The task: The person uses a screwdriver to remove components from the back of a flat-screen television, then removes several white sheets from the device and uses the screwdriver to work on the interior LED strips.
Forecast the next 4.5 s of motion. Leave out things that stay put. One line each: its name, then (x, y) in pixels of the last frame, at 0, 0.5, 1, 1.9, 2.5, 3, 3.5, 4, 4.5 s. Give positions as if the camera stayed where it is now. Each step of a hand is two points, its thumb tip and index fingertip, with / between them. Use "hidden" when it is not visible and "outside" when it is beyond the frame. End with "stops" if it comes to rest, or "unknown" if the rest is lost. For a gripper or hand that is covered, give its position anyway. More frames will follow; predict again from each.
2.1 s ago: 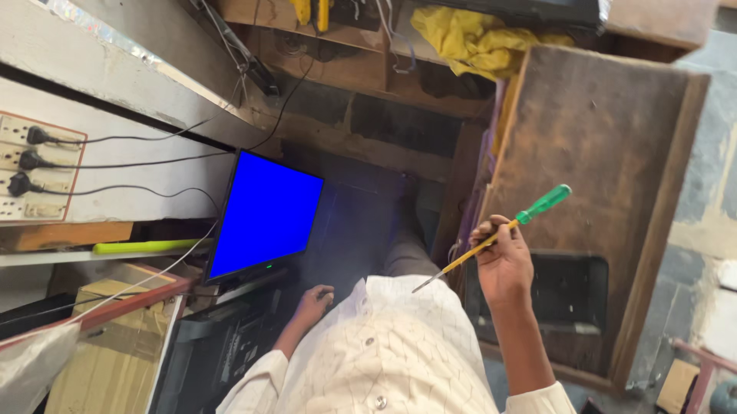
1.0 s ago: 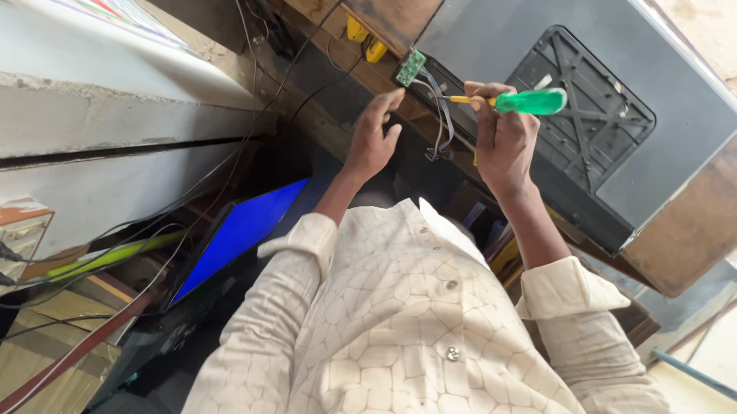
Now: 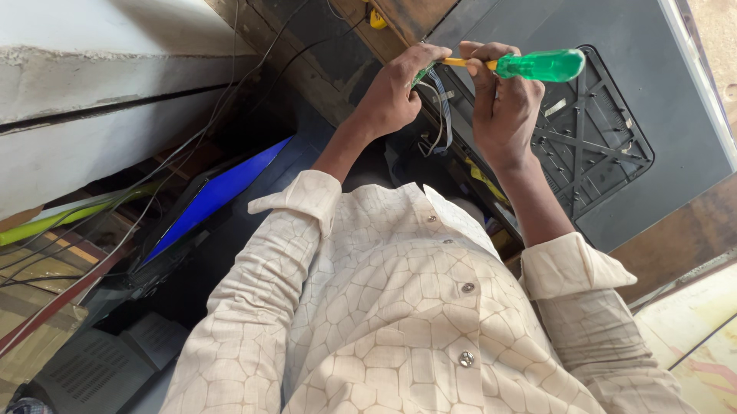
green-handled screwdriver with yellow shaft: (497, 66) (505, 60) (492, 63) (495, 62) (486, 52) (499, 57) (514, 111) (498, 107) (479, 111)
small green circuit board with cables: (421, 74) (420, 76) (430, 67) (438, 59) (443, 58) (440, 59) (427, 77) (431, 73) (433, 83)
left hand: (408, 91)/(449, 52) (404, 77)/(450, 53) (447, 75)/(459, 58) (455, 75)/(464, 62) (459, 66)/(464, 57) (440, 63)/(440, 56) (437, 61)/(430, 58) (416, 66)/(426, 68) (442, 98)/(460, 85)
right hand: (473, 57)/(473, 57) (477, 51)/(483, 49) (466, 56)/(472, 58) (480, 59)/(485, 27) (471, 57)/(475, 30) (479, 48)/(482, 35) (484, 97)/(482, 91) (473, 96)/(472, 88) (450, 97)/(462, 93)

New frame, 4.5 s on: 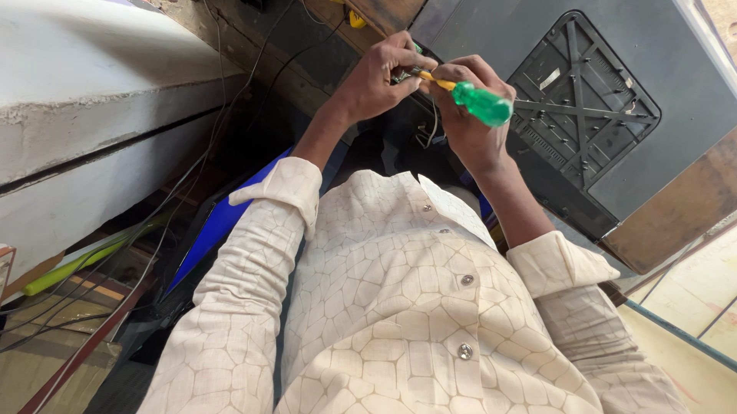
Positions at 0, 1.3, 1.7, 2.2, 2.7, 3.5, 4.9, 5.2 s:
green-handled screwdriver with yellow shaft: (456, 90) (441, 72) (443, 77) (460, 69) (517, 198) (493, 280) (479, 272) (479, 272)
small green circuit board with cables: (408, 69) (406, 66) (407, 66) (413, 50) (415, 53) (406, 43) stops
left hand: (420, 82)/(436, 65) (427, 79)/(409, 67) (423, 80)/(406, 67) (410, 67)/(407, 57) (413, 74)/(416, 63) (456, 124)/(458, 133) (497, 223)/(499, 219) (466, 196)/(469, 190)
right hand: (425, 81)/(436, 76) (416, 73)/(426, 57) (420, 79)/(424, 72) (444, 69)/(437, 56) (532, 197)/(535, 193) (511, 290)/(517, 296) (546, 311)/(544, 308) (526, 322)/(530, 317)

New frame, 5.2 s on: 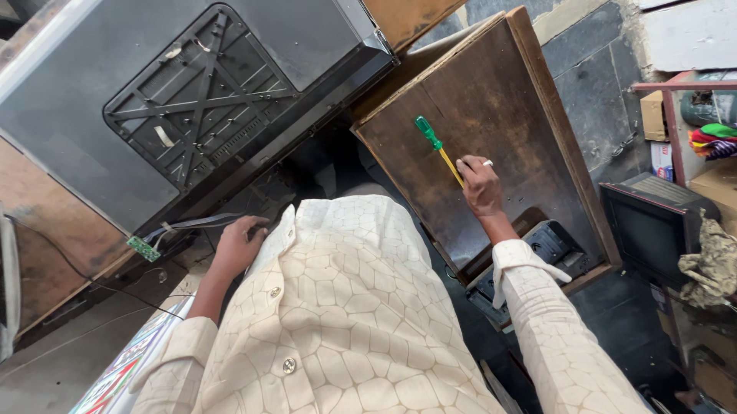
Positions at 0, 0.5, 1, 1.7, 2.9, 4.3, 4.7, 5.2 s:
flat-screen television: (184, 80) (184, 80) (142, 93) (154, 80) outside (189, 92) (210, 61) (192, 58)
small green circuit board with cables: (143, 247) (143, 247) (113, 257) (113, 243) (161, 167) hidden hidden hidden
left hand: (265, 230)/(267, 221) (202, 242)/(201, 236) (117, 243)/(93, 266) (121, 226)/(103, 243) (87, 145)/(109, 131) (52, 245)/(87, 224) (118, 204)/(119, 201) (89, 190)/(76, 182)
right hand: (462, 169)/(458, 162) (479, 152)/(482, 146) (327, 24)/(343, 4) (302, 13)/(326, 4) unknown

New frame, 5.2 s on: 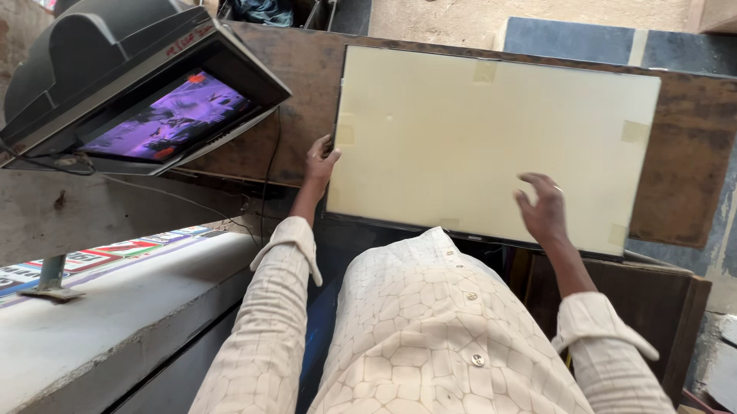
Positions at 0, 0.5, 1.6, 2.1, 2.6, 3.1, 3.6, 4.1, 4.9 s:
flat-screen television: (489, 149) (484, 124) (484, 124) (484, 124) (484, 124) (484, 124) (484, 124) (463, 114) (441, 103)
left hand: (338, 150)/(331, 136) (327, 120)/(338, 116) (343, 143)/(345, 132) (344, 143)/(344, 134) (350, 146)/(349, 137) (341, 153)/(344, 144) (350, 145)/(353, 137) (347, 146)/(352, 144) (342, 143)/(336, 137)
right hand: (515, 192)/(519, 177) (356, 139)/(352, 119) (347, 136)/(339, 125) (349, 138)/(341, 128) (351, 140)/(345, 132) (353, 142)/(345, 132) (352, 141)/(346, 135) (352, 142)/(346, 136) (348, 162)/(345, 130)

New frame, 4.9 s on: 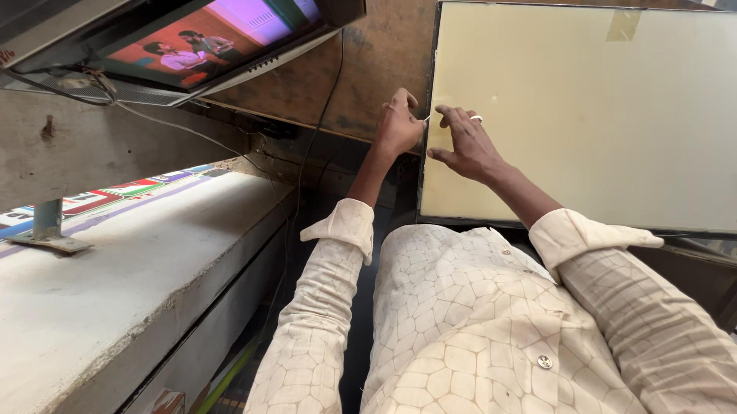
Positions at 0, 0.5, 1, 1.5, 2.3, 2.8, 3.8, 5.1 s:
strip of clear tape: (428, 118) (429, 125) (432, 134) (439, 145) (438, 153) (440, 146) (453, 143) hidden
left hand: (424, 121)/(415, 110) (422, 131)/(417, 134) (421, 151)/(424, 150) (425, 170)/(430, 166) (428, 182)/(434, 177) (429, 171)/(427, 169) (440, 110)/(437, 124) (435, 173)/(435, 176)
right hand: (432, 152)/(436, 108) (454, 141)/(428, 109) (465, 140)/(428, 115) (465, 139)/(425, 118) (438, 135)/(425, 116) (449, 111)/(439, 96) (452, 152)/(450, 159) (482, 208)/(472, 215)

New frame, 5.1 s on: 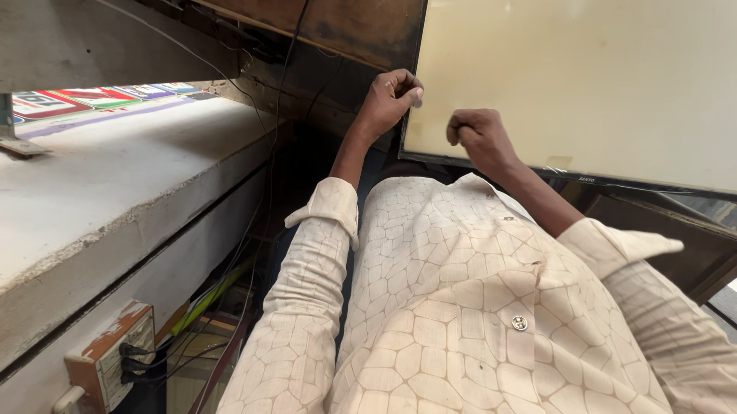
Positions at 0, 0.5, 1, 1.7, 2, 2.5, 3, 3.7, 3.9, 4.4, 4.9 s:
strip of clear tape: (415, 131) (415, 131) (415, 131) (415, 131) (415, 131) (415, 131) (425, 122) (451, 128) (443, 159) (480, 107) (472, 121)
left hand: (421, 89)/(420, 94) (427, 93)/(426, 100) (437, 104)/(437, 101) (429, 100)/(441, 93) (394, 105)/(398, 86) (416, 128)/(425, 117) (424, 130)/(428, 110) (431, 126)/(430, 107) (429, 121)/(430, 103) (426, 116)/(437, 103) (438, 116)/(443, 107)
right hand: (467, 134)/(455, 142) (421, 147)/(418, 125) (421, 133)/(431, 134) (430, 141)/(427, 135) (426, 140)/(420, 133) (427, 135)/(425, 129) (431, 122)/(430, 121) (451, 131)/(451, 124) (452, 164)/(446, 160) (464, 123)/(459, 113) (459, 132)/(447, 122)

